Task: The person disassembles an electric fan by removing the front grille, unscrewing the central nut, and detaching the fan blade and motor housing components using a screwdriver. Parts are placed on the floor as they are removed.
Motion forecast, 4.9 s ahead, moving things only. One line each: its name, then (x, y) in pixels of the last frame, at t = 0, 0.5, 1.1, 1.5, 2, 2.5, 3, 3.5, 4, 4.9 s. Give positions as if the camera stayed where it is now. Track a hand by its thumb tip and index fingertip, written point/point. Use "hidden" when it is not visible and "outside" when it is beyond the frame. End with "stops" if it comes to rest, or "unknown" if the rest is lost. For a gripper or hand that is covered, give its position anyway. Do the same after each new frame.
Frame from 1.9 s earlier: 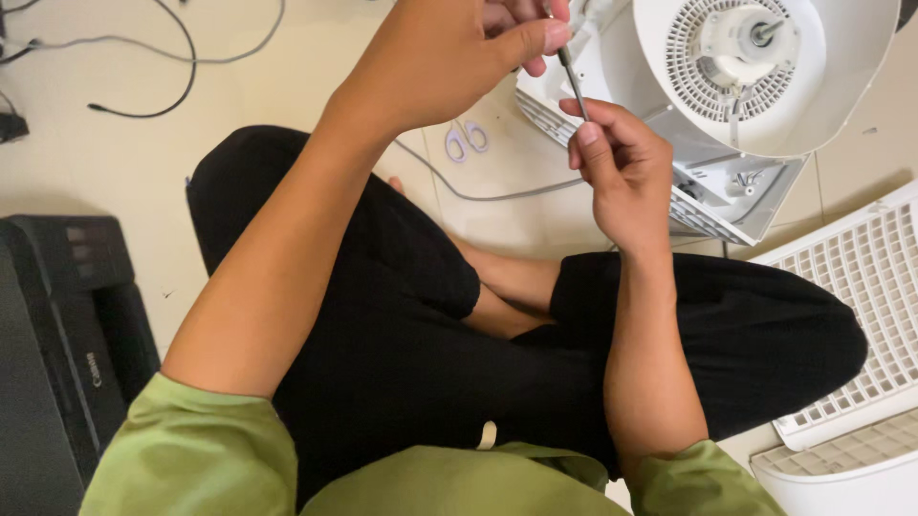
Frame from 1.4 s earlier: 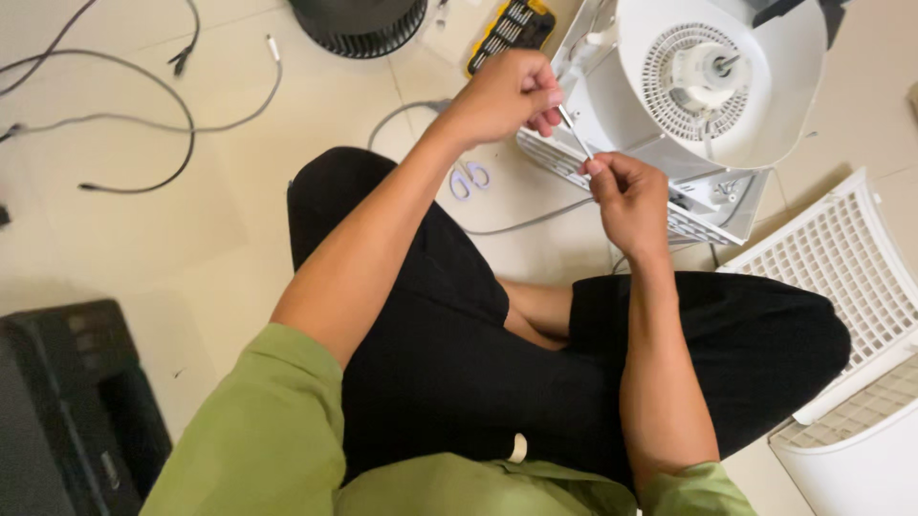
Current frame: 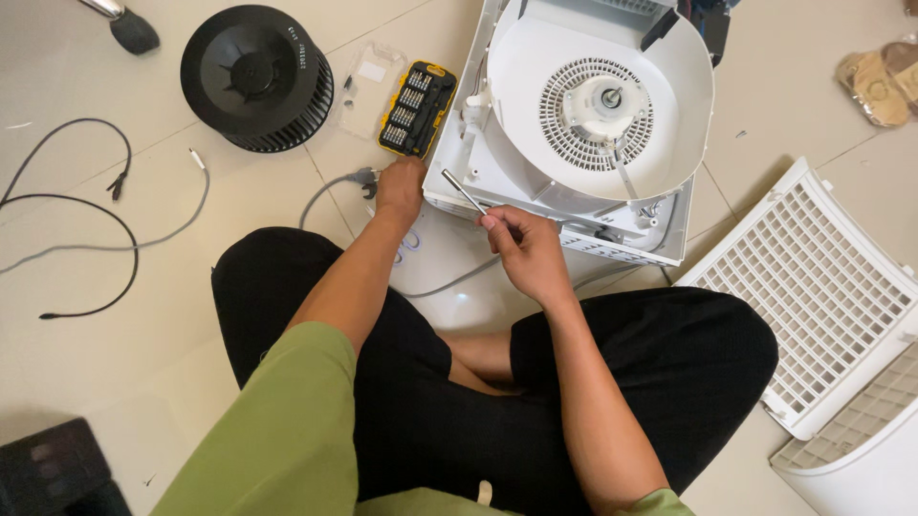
black and yellow screwdriver: (483, 212) (492, 207) (498, 198) (503, 204) (511, 208) (681, 218) (830, 246) (731, 173) (689, 144) (670, 129)
left hand: (412, 178)/(414, 176) (414, 150)/(414, 148) (460, 126)/(468, 123) (466, 133)/(476, 133) (468, 110)/(479, 111) (621, 99)/(638, 98) (578, 177)/(581, 182) (582, 167)/(601, 165) (579, 164)/(602, 156) (580, 168)/(608, 157)
right hand: (487, 219)/(481, 226) (495, 219)/(485, 202) (503, 211)/(488, 191) (508, 212)/(488, 203) (502, 226)/(503, 186) (691, 267)/(705, 257) (851, 311)/(855, 297) (784, 193)/(784, 183) (736, 148)/(735, 139) (714, 119)/(713, 119)

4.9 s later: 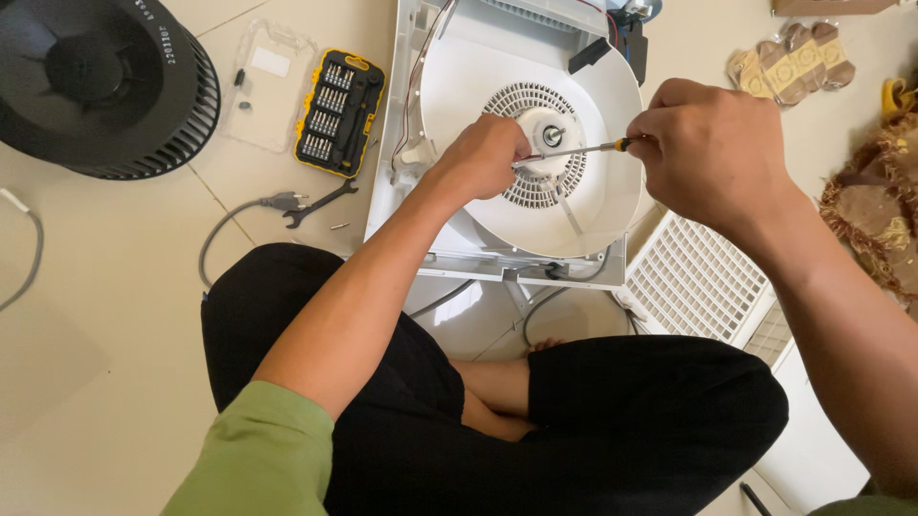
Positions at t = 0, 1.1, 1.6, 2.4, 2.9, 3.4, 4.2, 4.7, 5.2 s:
black and yellow screwdriver: (597, 148) (587, 133) (578, 143) (581, 138) (595, 145) (600, 145) (598, 143) (610, 155) (601, 155)
left hand: (498, 170)/(524, 156) (501, 157)/(527, 156) (558, 164)/(570, 155) (563, 154)/(563, 147) (563, 160)/(565, 147) (458, 90)/(451, 36) (449, 100)/(451, 44) (450, 96)/(455, 41) (448, 104)/(452, 50)
right hand: (639, 141)/(637, 140) (609, 133)/(650, 122) (614, 138)/(639, 146) (632, 125)/(627, 132) (603, 139)/(628, 162) (615, 144)/(630, 155) (625, 147)/(642, 142) (620, 154)/(647, 153) (646, 145)/(651, 150)

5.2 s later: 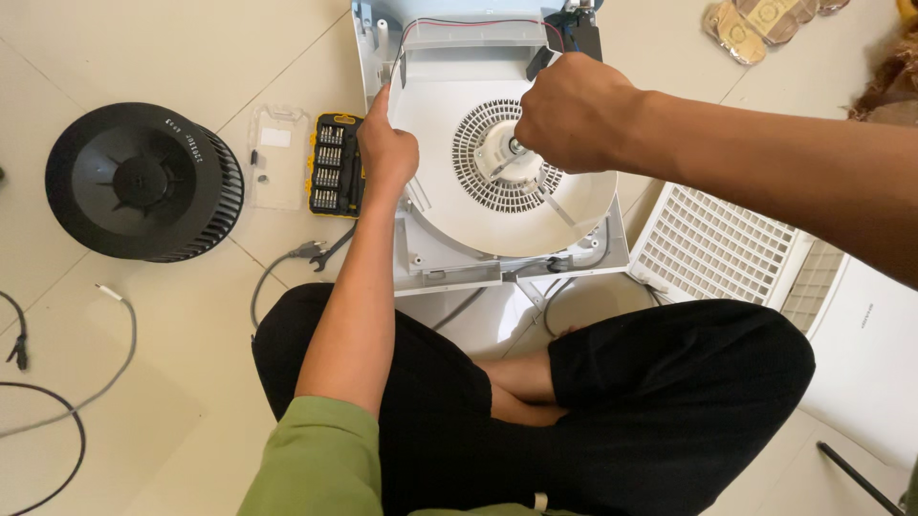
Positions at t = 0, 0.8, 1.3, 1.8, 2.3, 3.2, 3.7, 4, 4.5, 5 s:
right hand: (560, 134)/(567, 137) (554, 147)/(577, 143) (536, 131)/(557, 165) (539, 153)/(565, 142) (531, 141)/(555, 167) (540, 134)/(554, 134) (561, 148)/(569, 143) (541, 149)/(561, 135) (540, 141)/(561, 150) (535, 140)/(557, 130)

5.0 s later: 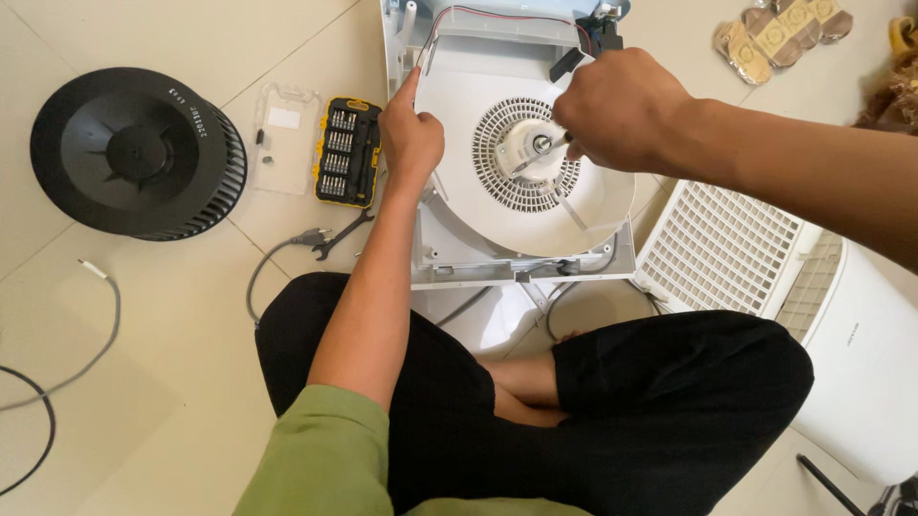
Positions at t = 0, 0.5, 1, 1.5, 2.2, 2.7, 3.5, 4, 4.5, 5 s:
black and yellow screwdriver: (561, 142) (564, 141) (566, 140) (560, 148) (555, 142) (551, 138) (548, 135) (547, 137) (585, 153) (619, 181)
left hand: (417, 117)/(413, 66) (417, 113)/(413, 64) (415, 112)/(411, 63) (481, 133)/(500, 87) (542, 161)/(538, 151) (541, 161)/(544, 150) (497, 176)/(504, 164) (497, 177)/(499, 165) (505, 176)/(496, 166) (494, 164)/(486, 160)
right hand: (584, 138)/(607, 130) (603, 138)/(618, 131) (604, 144)/(626, 137) (573, 142)/(597, 131) (576, 143)/(596, 122) (565, 135)/(583, 113) (555, 115)/(578, 98) (560, 129)/(572, 108) (631, 145)/(620, 138) (646, 208)/(644, 206)

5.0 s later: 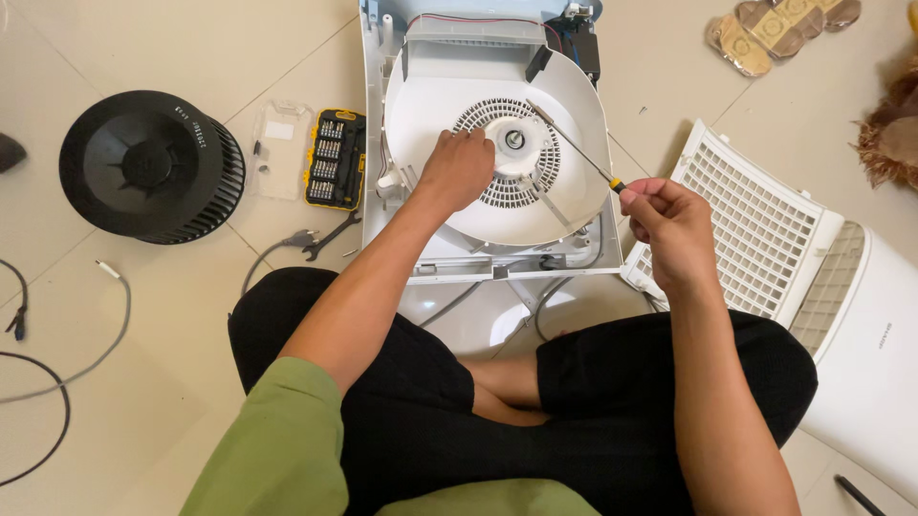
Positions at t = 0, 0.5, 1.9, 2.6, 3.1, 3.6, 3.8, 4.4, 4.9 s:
black and yellow screwdriver: (597, 168) (588, 163) (588, 150) (436, 175) (468, 161) (562, 137) (546, 128) (538, 117) (520, 110)
small metal clip with screw: hidden hidden (450, 53) (248, 161) (261, 164) (273, 166) stops
left hand: (485, 163)/(478, 160) (486, 167)/(484, 154) (451, 66)/(445, 54) (251, 170)/(245, 167) (289, 176)/(276, 167) (459, 132)/(466, 115) (465, 155)/(472, 132) (465, 158)/(469, 139) (466, 161)/(474, 140)
right hand: (624, 193)/(623, 190) (616, 189)/(611, 186) (603, 184)/(586, 174) (464, 208)/(449, 194) (497, 186)/(488, 175) (593, 148)/(593, 138) (573, 138)/(573, 129) (572, 112)/(565, 100) (541, 89)/(563, 85)

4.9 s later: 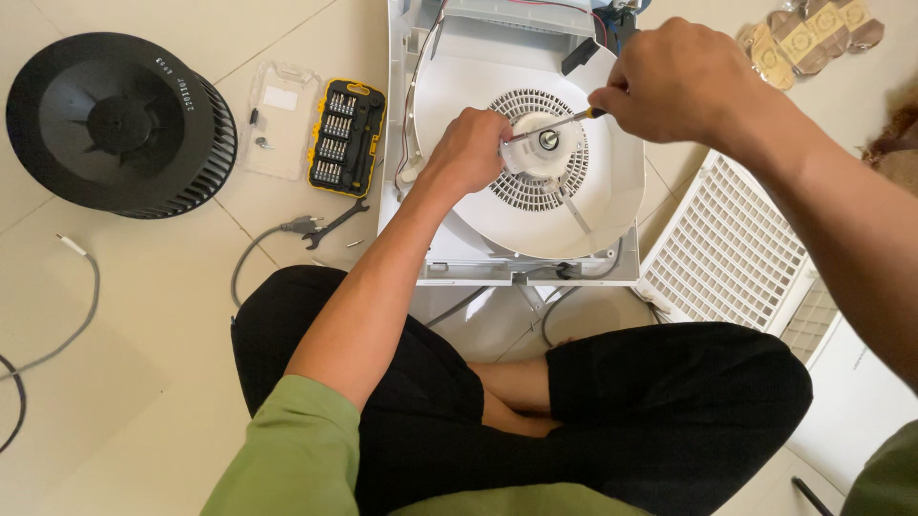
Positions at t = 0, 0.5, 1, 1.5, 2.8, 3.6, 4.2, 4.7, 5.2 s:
black and yellow screwdriver: (574, 118) (551, 98) (544, 106) (558, 107) (536, 98) (543, 105) (534, 110) (543, 100) (557, 97)
right hand: (604, 98)/(626, 96) (568, 98)/(603, 83) (583, 99)/(598, 88) (575, 107)/(612, 108) (563, 88)/(563, 79) (563, 100)/(588, 65) (547, 105)/(564, 65) (553, 94)/(557, 67) (566, 77)/(573, 61)

